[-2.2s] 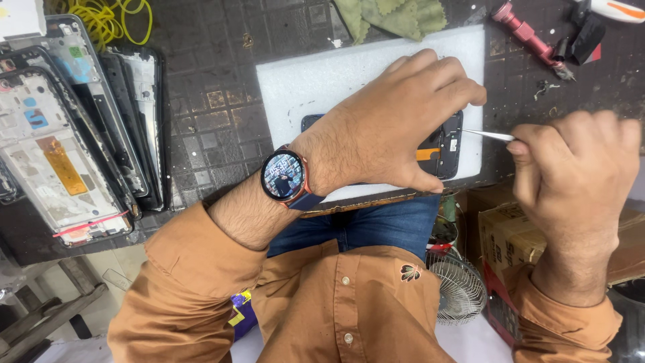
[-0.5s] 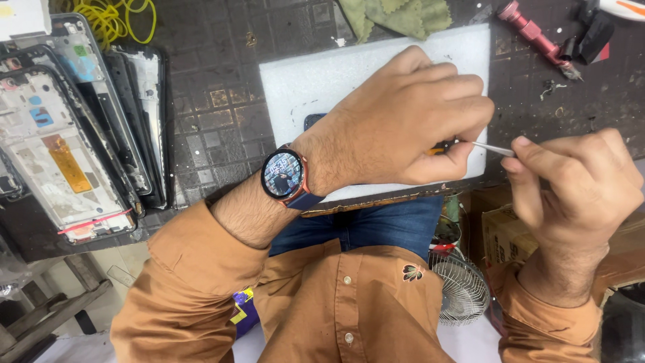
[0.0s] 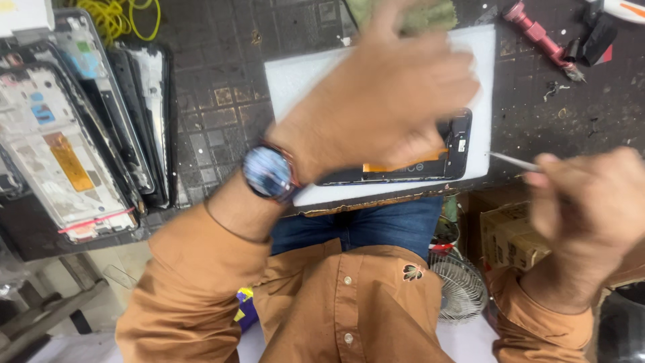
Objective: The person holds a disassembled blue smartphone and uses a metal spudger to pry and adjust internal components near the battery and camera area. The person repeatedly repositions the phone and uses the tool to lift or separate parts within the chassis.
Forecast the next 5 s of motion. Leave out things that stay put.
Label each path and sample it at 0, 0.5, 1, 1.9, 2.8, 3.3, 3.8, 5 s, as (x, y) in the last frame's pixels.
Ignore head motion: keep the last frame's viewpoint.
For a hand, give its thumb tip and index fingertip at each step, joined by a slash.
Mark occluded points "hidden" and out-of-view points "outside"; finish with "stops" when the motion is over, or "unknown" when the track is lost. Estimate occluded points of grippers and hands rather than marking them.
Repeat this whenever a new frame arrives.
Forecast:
metal tweezers (pry tool): (534, 167) (529, 172) (526, 179) (528, 156) (516, 174) (509, 169) (506, 167) (503, 171)
left hand: (467, 122)/(488, 98) (484, 163)/(472, 142) (461, 162)/(463, 159) (468, 140)/(457, 104) (460, 144)/(459, 94) (456, 143)/(455, 92) (456, 140)/(455, 92) (451, 142)/(458, 102)
right hand: (533, 173)/(548, 173) (521, 165)/(545, 167) (512, 174)/(531, 177) (531, 165)/(544, 155) (499, 155)/(511, 164) (497, 161)/(510, 166) (492, 154)/(505, 163) (489, 146)/(497, 156)

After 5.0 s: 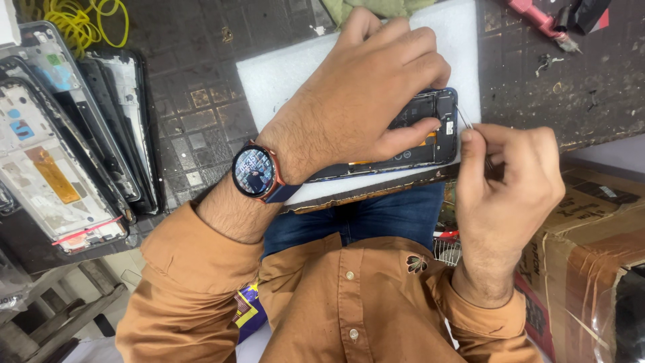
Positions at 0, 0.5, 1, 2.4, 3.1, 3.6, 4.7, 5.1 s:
metal tweezers (pry tool): (484, 153) (503, 123) (496, 121) (495, 115) (496, 111) (493, 110) (491, 116) (488, 107)
right hand: (468, 129)/(477, 139) (484, 125)/(500, 117) (487, 119)/(496, 118) (478, 115)/(503, 111) (482, 108)/(506, 107) (483, 108)/(507, 110) (477, 115)/(497, 115) (480, 110)/(494, 102)

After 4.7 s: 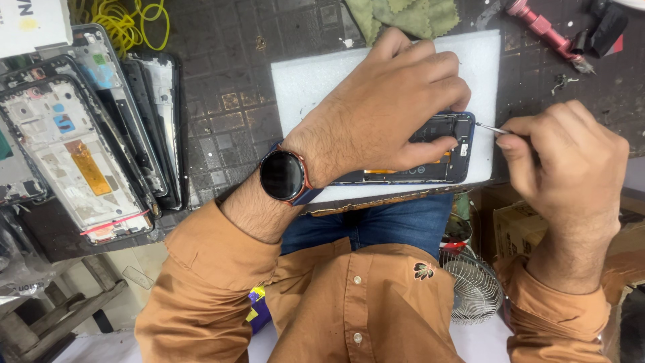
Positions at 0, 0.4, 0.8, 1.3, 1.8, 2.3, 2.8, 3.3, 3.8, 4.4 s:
metal tweezers (pry tool): (510, 134) (508, 126) (513, 128) (519, 129) (523, 131) (524, 130) (516, 126) (517, 128) (515, 129) (512, 127)
right hand: (496, 133)/(516, 133) (499, 128)/(514, 121) (506, 128)/(523, 125) (504, 128)/(522, 124) (496, 135)/(522, 119) (503, 128)/(529, 122) (503, 121)/(522, 120) (500, 126)/(526, 125) (498, 125)/(525, 128) (498, 126)/(518, 125)

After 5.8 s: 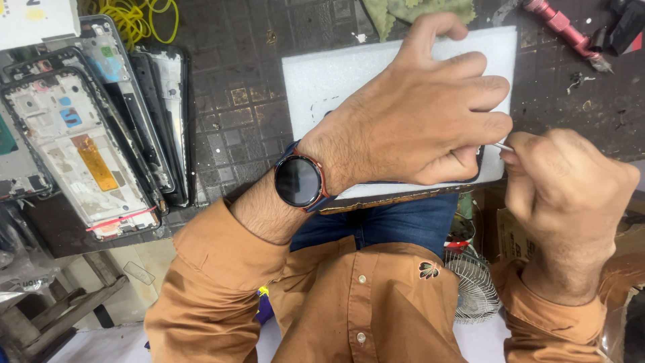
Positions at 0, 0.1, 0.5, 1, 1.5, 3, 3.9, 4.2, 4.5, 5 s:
opened blue smartphone: (403, 146) (403, 146) (403, 146) (403, 146) (403, 146) (406, 145) (418, 136) (399, 123) stops
metal tweezers (pry tool): (512, 150) (511, 153) outside (572, 179) (565, 183) (557, 194) (581, 201) (578, 192) (581, 188) (580, 183)
left hand: (472, 147)/(468, 137) (465, 147)/(462, 140) (448, 79)/(461, 62) (455, 65)/(438, 60) (436, 50)/(478, 20) (435, 197)/(478, 98) (447, 182)/(484, 78) (436, 162)/(463, 64) (440, 159)/(461, 62) (439, 157)/(458, 64)
right hand: (513, 145)/(519, 151) (516, 150)/(520, 158) (628, 195)/(601, 208) (557, 175)/(545, 184) (556, 189)/(541, 192) (534, 200)/(590, 192) (535, 197)/(554, 195) (534, 188)/(562, 183) (543, 184)/(569, 179) (547, 179)/(568, 175)

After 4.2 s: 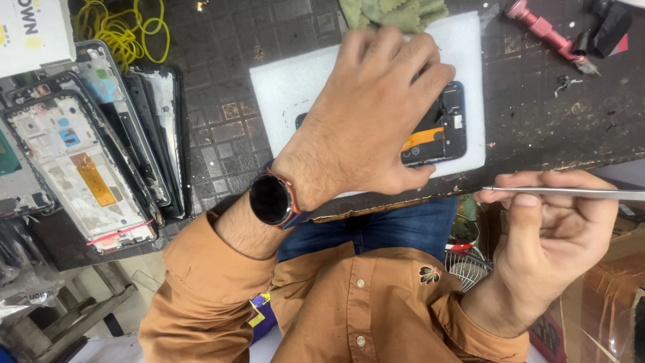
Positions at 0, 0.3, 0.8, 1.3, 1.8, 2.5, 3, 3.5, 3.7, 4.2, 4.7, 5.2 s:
metal tweezers (pry tool): (566, 192) (569, 188) (569, 183) (566, 183) (560, 180) (516, 162) (513, 172) (516, 174) (514, 176) (512, 183) (506, 199) (506, 208)
left hand: (423, 167)/(443, 71) (427, 164)/(440, 69) (426, 162)/(439, 71) (424, 161)/(437, 73) (453, 183)/(475, 82) (494, 182)/(499, 162) (478, 196)/(493, 172) (486, 198)/(503, 173) (487, 197)/(504, 177) (486, 201)/(498, 188) (484, 216)/(493, 204) (493, 225)/(500, 211)
right hand: (523, 189)/(550, 183) (532, 184)/(558, 179) (536, 180)/(557, 175) (534, 178)/(550, 173) (527, 172)/(540, 170) (438, 198)/(447, 180) (440, 203)/(449, 209) (457, 199)/(459, 197) (458, 196)/(458, 204) (451, 206)/(460, 209) (443, 221)/(456, 207) (436, 220)/(451, 206)

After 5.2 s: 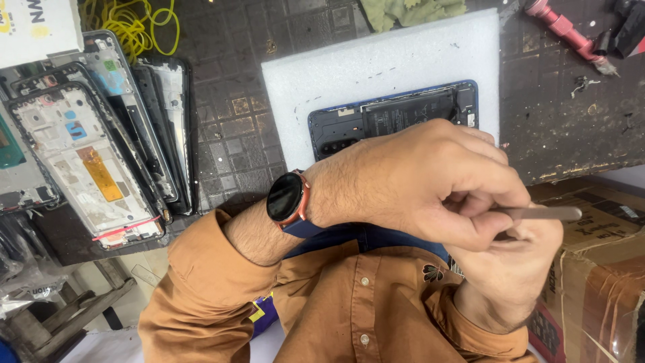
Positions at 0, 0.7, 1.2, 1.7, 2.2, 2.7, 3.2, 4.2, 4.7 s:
metal tweezers (pry tool): (516, 213) (522, 204) (539, 227) (514, 217) (492, 213) (478, 209) (482, 206) (545, 194) (533, 164)
left hand: (504, 230)/(511, 215) (496, 225)/(524, 204) (463, 110)/(481, 67) (466, 124)/(466, 69) (461, 123)/(461, 72) (461, 123)/(462, 73) (466, 123)/(466, 75) (476, 153)/(479, 146) (468, 179)/(516, 124)
right hand: (444, 223)/(460, 209) (457, 228)/(468, 206) (505, 195)/(529, 208) (503, 190)/(529, 206) (481, 183)/(497, 199) (469, 179)/(481, 191) (470, 176)/(488, 195) (563, 207)/(579, 192) (541, 176)/(551, 162)

